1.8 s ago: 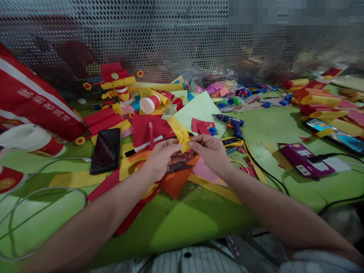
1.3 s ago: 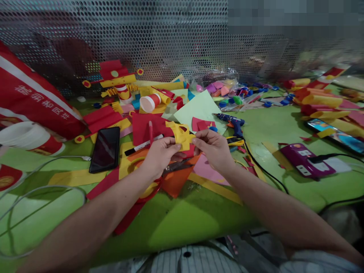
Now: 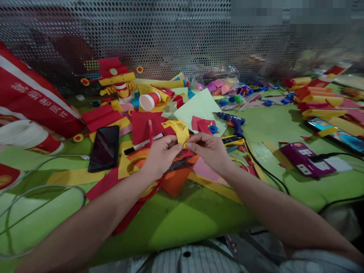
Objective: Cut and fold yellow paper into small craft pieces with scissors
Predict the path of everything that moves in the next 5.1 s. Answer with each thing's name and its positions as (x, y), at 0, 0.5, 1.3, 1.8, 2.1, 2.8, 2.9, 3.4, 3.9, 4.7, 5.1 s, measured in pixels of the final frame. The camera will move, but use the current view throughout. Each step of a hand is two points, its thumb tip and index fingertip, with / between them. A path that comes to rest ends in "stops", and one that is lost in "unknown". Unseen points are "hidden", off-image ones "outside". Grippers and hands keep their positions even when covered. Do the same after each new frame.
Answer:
left hand: (186, 146)/(188, 142) (185, 148)/(187, 144) (185, 149)/(184, 150) (184, 149)/(187, 148) (187, 143)/(185, 151) (183, 144)/(180, 153) (183, 144)/(180, 152) (185, 145)/(181, 152) (185, 148)/(182, 155) (185, 149)/(185, 154) (187, 148)/(187, 152)
right hand: (185, 145)/(187, 144) (187, 143)/(190, 142) (186, 145)/(187, 144) (185, 145)/(188, 143) (186, 145)/(188, 144) (186, 143)/(189, 143) (186, 144)/(190, 143) (191, 139)/(195, 139) (187, 142)/(191, 142) (186, 143)/(190, 143) (186, 144)/(191, 143)

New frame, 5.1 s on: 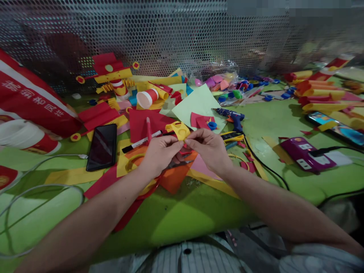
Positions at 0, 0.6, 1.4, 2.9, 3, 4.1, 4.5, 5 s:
yellow paper strip with cutouts: (179, 130) (178, 129) (179, 131) (177, 133) (177, 133) (181, 127) (191, 123) (193, 121)
left hand: (185, 145)/(185, 149) (182, 141)/(182, 146) (186, 141)/(185, 149) (185, 142)/(184, 148) (186, 142)/(184, 150) (183, 142)/(183, 147) (159, 172)/(159, 170) (143, 182)/(152, 167)
right hand: (184, 141)/(189, 140) (191, 132)/(189, 138) (186, 137)/(191, 144) (186, 139)/(189, 144) (186, 139)/(189, 144) (186, 141)/(187, 142) (194, 133)/(196, 135) (196, 130)/(198, 132)

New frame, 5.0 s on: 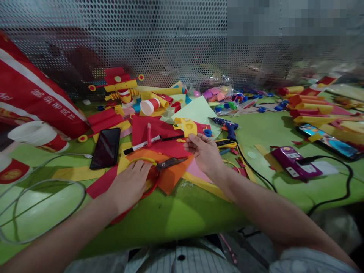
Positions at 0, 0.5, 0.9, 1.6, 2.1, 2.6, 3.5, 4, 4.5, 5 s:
yellow paper strip with cutouts: (188, 127) (195, 121) (201, 115) (193, 114) (193, 117) (193, 118) (191, 121) (189, 121) (188, 122) (185, 127)
scissors with red and yellow handles: (162, 165) (160, 156) (171, 146) (179, 148) (179, 147) (178, 146) (174, 145) (172, 146) (171, 145) (168, 146)
left hand: (141, 181)/(151, 168) (146, 173)/(149, 153) (159, 169)/(166, 146) (173, 167)/(176, 143) (170, 164)/(174, 143) (166, 163)/(172, 141) (160, 161)/(168, 141) (157, 160)/(166, 141) (155, 158)/(166, 140) (151, 157)/(163, 140)
right hand: (189, 136)/(192, 138) (197, 129)/(199, 133) (200, 125)/(203, 129) (193, 132)/(196, 135) (192, 133)/(195, 135) (191, 134)/(196, 135) (190, 135)/(193, 135) (191, 136)/(191, 136) (190, 136)/(190, 136) (186, 138)/(190, 138)

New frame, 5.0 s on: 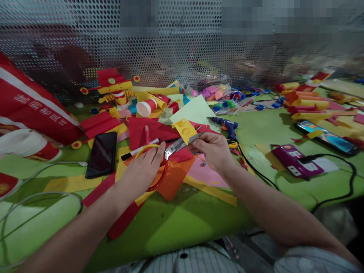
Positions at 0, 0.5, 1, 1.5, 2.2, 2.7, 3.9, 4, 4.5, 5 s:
yellow paper strip with cutouts: (185, 130) (185, 130) (185, 132) (182, 134) (180, 134) (178, 136) (178, 138) (178, 138) (178, 139) (174, 152)
left hand: (150, 163)/(162, 144) (152, 163)/(163, 144) (150, 162)/(163, 144) (148, 163)/(162, 146) (150, 165)/(163, 147) (150, 163)/(162, 145) (150, 165)/(163, 147) (149, 164)/(162, 147) (151, 165)/(163, 148) (156, 168)/(159, 153)

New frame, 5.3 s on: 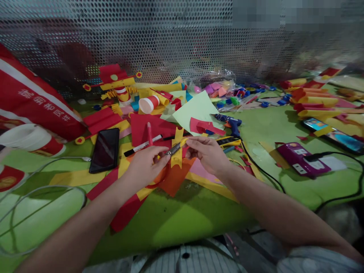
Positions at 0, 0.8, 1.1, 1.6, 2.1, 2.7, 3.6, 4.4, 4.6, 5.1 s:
small yellow paper cutout: (187, 141) (178, 153) (175, 160) (177, 164) (178, 162) (178, 162) (179, 160) (178, 157) (183, 145) (189, 140)
left hand: (169, 156)/(169, 152) (171, 157)/(171, 163) (173, 161)/(173, 168) (175, 168)/(176, 174) (174, 164)/(175, 174) (175, 163)/(176, 173) (178, 161)/(178, 165) (176, 158)/(177, 165) (163, 164)/(162, 163) (155, 169)/(161, 151)
right hand: (186, 142)/(185, 144) (178, 150)/(179, 154) (172, 161)/(179, 162) (173, 169)/(180, 164) (173, 171)/(181, 165) (175, 167)/(179, 163) (176, 155)/(180, 156) (177, 155)/(180, 155) (182, 147)/(186, 150) (188, 140)/(191, 141)

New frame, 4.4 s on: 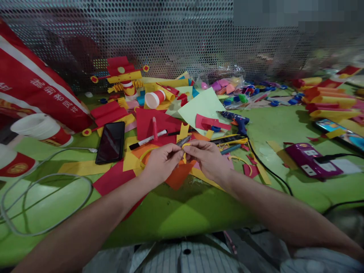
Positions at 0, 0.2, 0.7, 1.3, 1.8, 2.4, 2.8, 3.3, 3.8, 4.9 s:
scissors with red and yellow handles: (177, 146) (177, 146) (173, 148) (175, 142) (177, 145) (177, 146) (177, 147) (175, 146) (173, 136) (171, 128)
small yellow paper cutout: (184, 151) (190, 139) (195, 134) hidden hidden hidden hidden hidden (197, 133) (182, 150)
left hand: (182, 152)/(182, 159) (167, 158)/(166, 157) (159, 163)/(166, 145) (163, 155)/(170, 137) (164, 157)/(172, 137) (163, 157)/(172, 138) (163, 156)/(173, 138) (158, 154)/(171, 138) (175, 148)/(175, 138) (184, 148)/(179, 144)
right hand: (183, 149)/(186, 149) (189, 141)/(192, 144) (195, 134)/(197, 136) (199, 133)/(202, 131) (194, 142)/(196, 140) (194, 145)/(196, 143) (194, 146)/(195, 144) (194, 146)/(194, 145) (195, 134)/(199, 134) (184, 149)/(186, 146)

